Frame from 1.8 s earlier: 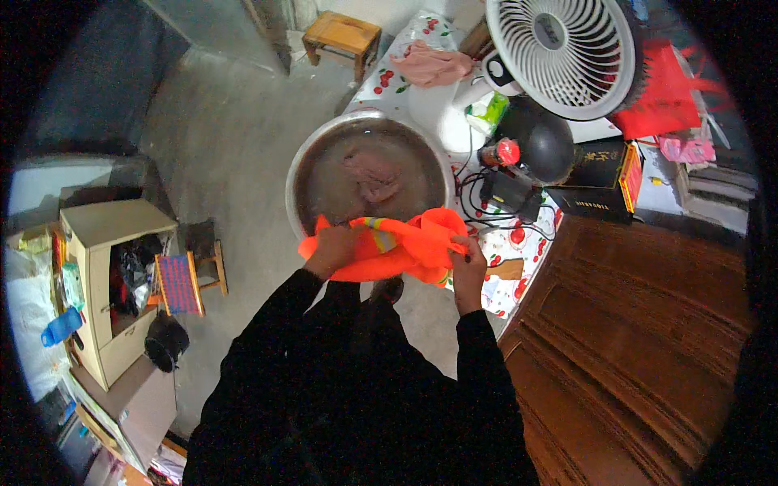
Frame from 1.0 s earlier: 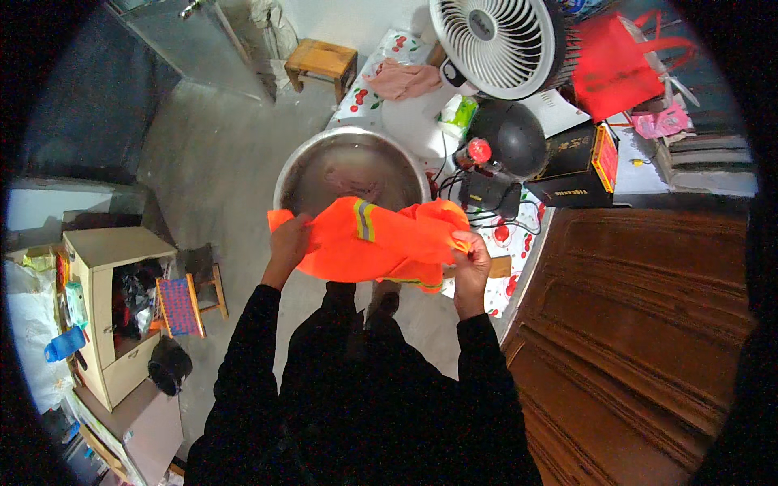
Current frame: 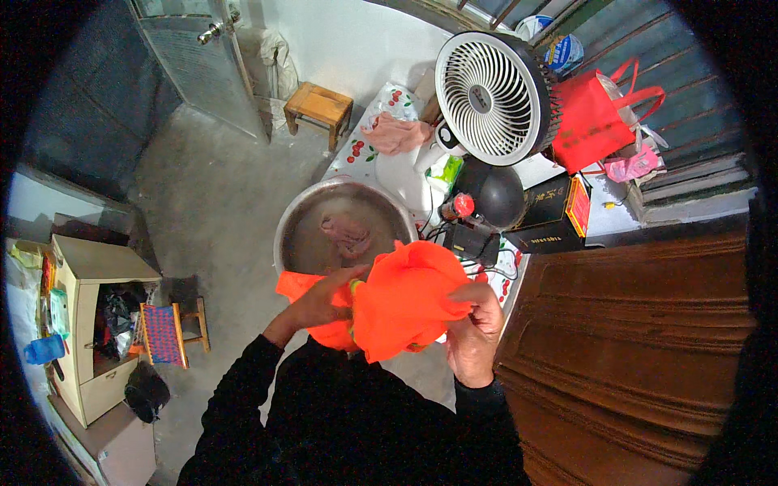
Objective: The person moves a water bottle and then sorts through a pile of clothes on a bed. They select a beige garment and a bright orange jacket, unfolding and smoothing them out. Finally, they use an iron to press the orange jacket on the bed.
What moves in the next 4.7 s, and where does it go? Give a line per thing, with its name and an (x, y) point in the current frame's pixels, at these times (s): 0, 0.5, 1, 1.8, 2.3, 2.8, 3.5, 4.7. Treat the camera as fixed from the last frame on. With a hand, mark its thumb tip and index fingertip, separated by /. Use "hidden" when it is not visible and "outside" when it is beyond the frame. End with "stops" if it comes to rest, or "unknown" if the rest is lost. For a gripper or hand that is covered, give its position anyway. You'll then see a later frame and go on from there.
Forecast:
orange reflective jacket: (391, 301) (423, 291) (475, 307) (405, 359) (236, 372) (191, 413) (201, 436) outside
left hand: (358, 314)/(368, 277) (379, 316)/(384, 291) (326, 276)/(331, 261) (263, 353)/(238, 318) (288, 397)/(253, 370) (197, 395)/(153, 380) (170, 427)/(135, 428) outside
right hand: (441, 313)/(449, 299) (464, 305)/(474, 291) (593, 358)/(590, 342) (417, 358)/(396, 329) (256, 372)/(239, 348) (195, 385)/(178, 362) (155, 418)/(149, 407) outside

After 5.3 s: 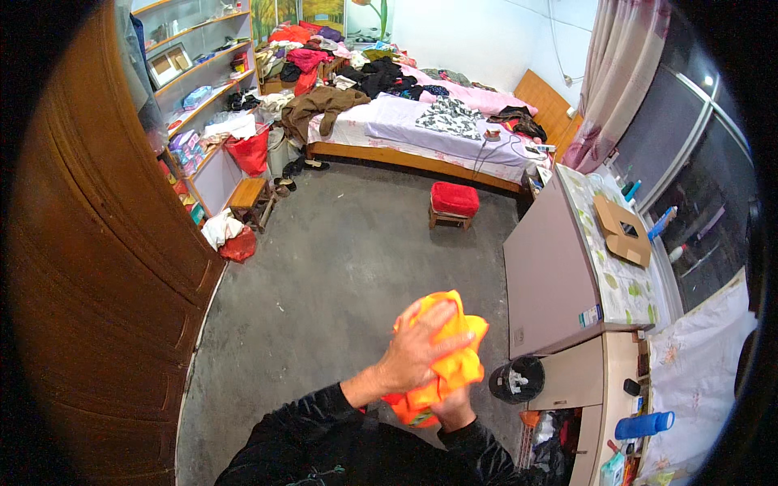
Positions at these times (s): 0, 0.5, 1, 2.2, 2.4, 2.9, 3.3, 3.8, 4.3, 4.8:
orange reflective jacket: (445, 360) (421, 295) (430, 206) (419, 119) (416, 108) (404, 92) (401, 101) (430, 105) (441, 144) (460, 194)
left hand: (451, 363)/(470, 333) (432, 294)/(433, 250) (427, 203)/(409, 187) (438, 122)/(439, 112) (423, 113)/(423, 98) (389, 99)/(393, 92) (380, 105)/(382, 104) (399, 120)/(403, 122) (418, 151)/(425, 155) (449, 175)/(455, 179)
right hand: (459, 348)/(437, 322) (443, 294)/(431, 280) (473, 235)/(469, 210) (451, 114)/(431, 117) (424, 110)/(415, 114) (414, 91)/(408, 94) (402, 94)/(400, 94) (435, 103)/(441, 108) (447, 142)/(457, 152) (466, 194)/(472, 204)

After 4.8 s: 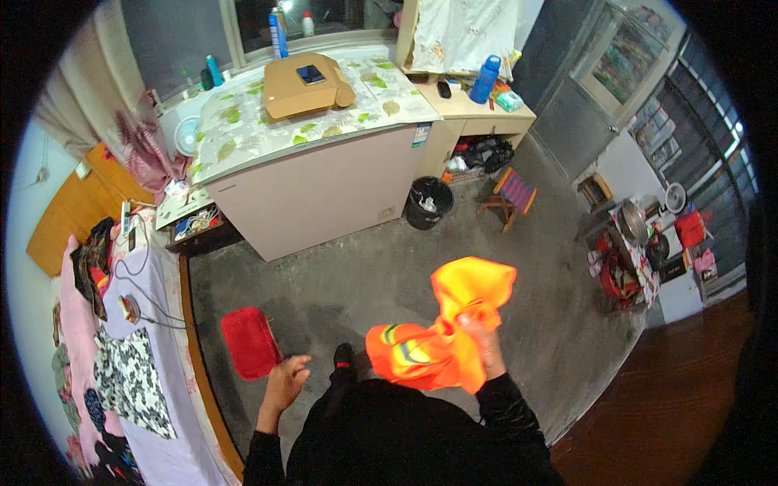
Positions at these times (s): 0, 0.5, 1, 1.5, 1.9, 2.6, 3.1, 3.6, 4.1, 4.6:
orange reflective jacket: (447, 330) (498, 314) (546, 257) hidden hidden hidden hidden hidden hidden (355, 158)
blue water bottle: (485, 80) (485, 80) (485, 80) (485, 80) (485, 81) (475, 87) (482, 96) (485, 95) (408, 139) (280, 182)
left hand: (306, 372)/(306, 359) (396, 308)/(408, 298) (451, 248)/(455, 241) (474, 138)/(474, 135) (490, 70)/(491, 62) (481, 67)/(482, 62) (498, 71)/(496, 66) (500, 73)/(495, 63) (417, 114)/(405, 104) (279, 166)/(266, 154)
right hand: (456, 321)/(452, 307) (541, 304)/(533, 297) (566, 248)/(559, 243) unknown

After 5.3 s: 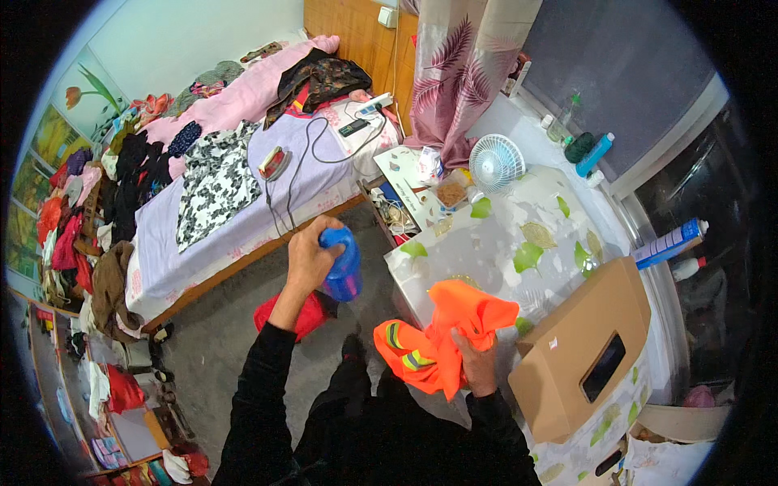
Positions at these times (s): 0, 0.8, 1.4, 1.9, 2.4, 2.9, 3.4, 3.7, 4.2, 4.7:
orange reflective jacket: (442, 340) (438, 339) (428, 320) (431, 306) (434, 315) (443, 322) (400, 258) (394, 247) (378, 207) (330, 176)
blue water bottle: (340, 264) (408, 158) stops
left hand: (340, 246)/(336, 228) (412, 158)/(415, 145) (398, 152)/(402, 133) (379, 202)/(381, 191) (350, 298)/(359, 289) (303, 325)/(306, 319) (314, 295)/(316, 286) (295, 305)/(299, 299) (282, 269)/(285, 262) (257, 311)/(256, 309)
right hand: (450, 333)/(458, 320) (434, 331)/(449, 325) (426, 312)/(445, 307) (430, 301)/(448, 292) (442, 300)/(453, 294) (466, 298)/(479, 295) (399, 240)/(409, 233) (396, 237)/(406, 228) (382, 201)/(396, 189) (334, 166)/(345, 151)

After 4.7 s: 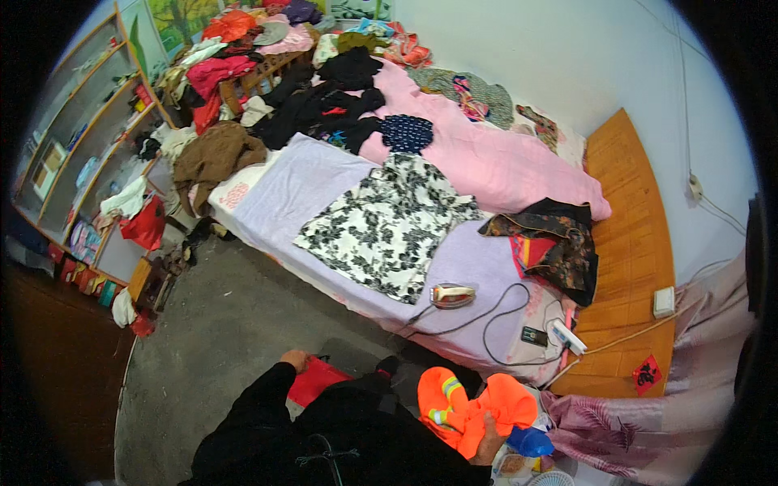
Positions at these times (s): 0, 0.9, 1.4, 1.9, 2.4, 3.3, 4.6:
orange reflective jacket: (474, 412) (463, 322) (434, 240) (379, 203) (354, 209) (356, 224) (360, 227)
plain black garment: (306, 109) (306, 109) (306, 109) (306, 109) (306, 109) (306, 109) (307, 130)
left hand: (306, 368)/(308, 361) (302, 295)/(304, 289) (289, 304)/(291, 298) (296, 276)/(301, 271) (286, 216)/(288, 215) (297, 203)/(290, 204) (322, 149)/(326, 143)
right hand: (486, 415)/(507, 403) (512, 308)/(526, 302) (480, 211)/(482, 210) (401, 180)/(399, 182) (363, 183)/(373, 182) (357, 198)/(368, 202) (358, 204)/(369, 207)

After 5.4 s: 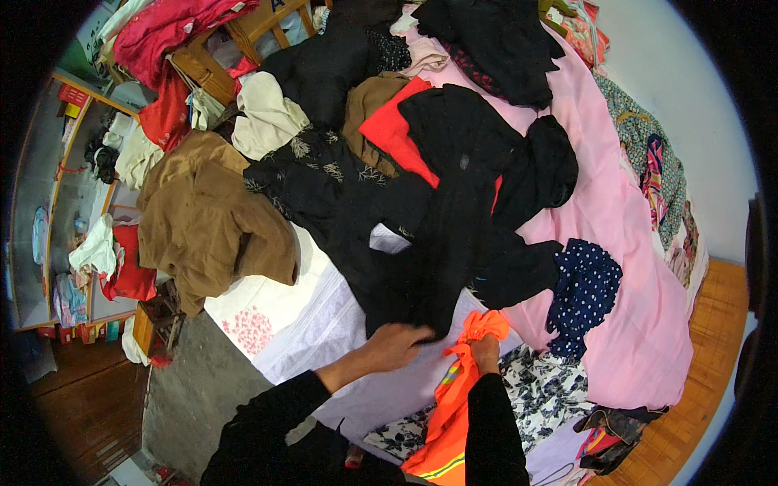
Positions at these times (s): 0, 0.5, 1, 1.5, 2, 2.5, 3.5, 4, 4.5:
plain black garment: (425, 261) (328, 292) (320, 244) stops
stack of folded black and red clothes: (438, 134) (438, 134) (438, 134) (437, 148) (440, 143) (446, 150) (440, 148) (463, 141) (532, 101)
left hand: (417, 349)/(431, 334) (251, 257)/(254, 241) (450, 191)/(451, 161) (444, 204)/(454, 194) (469, 183)/(453, 164) (423, 173)/(413, 154) (437, 145)/(402, 145) (481, 139)/(452, 116) (547, 99)/(532, 65)

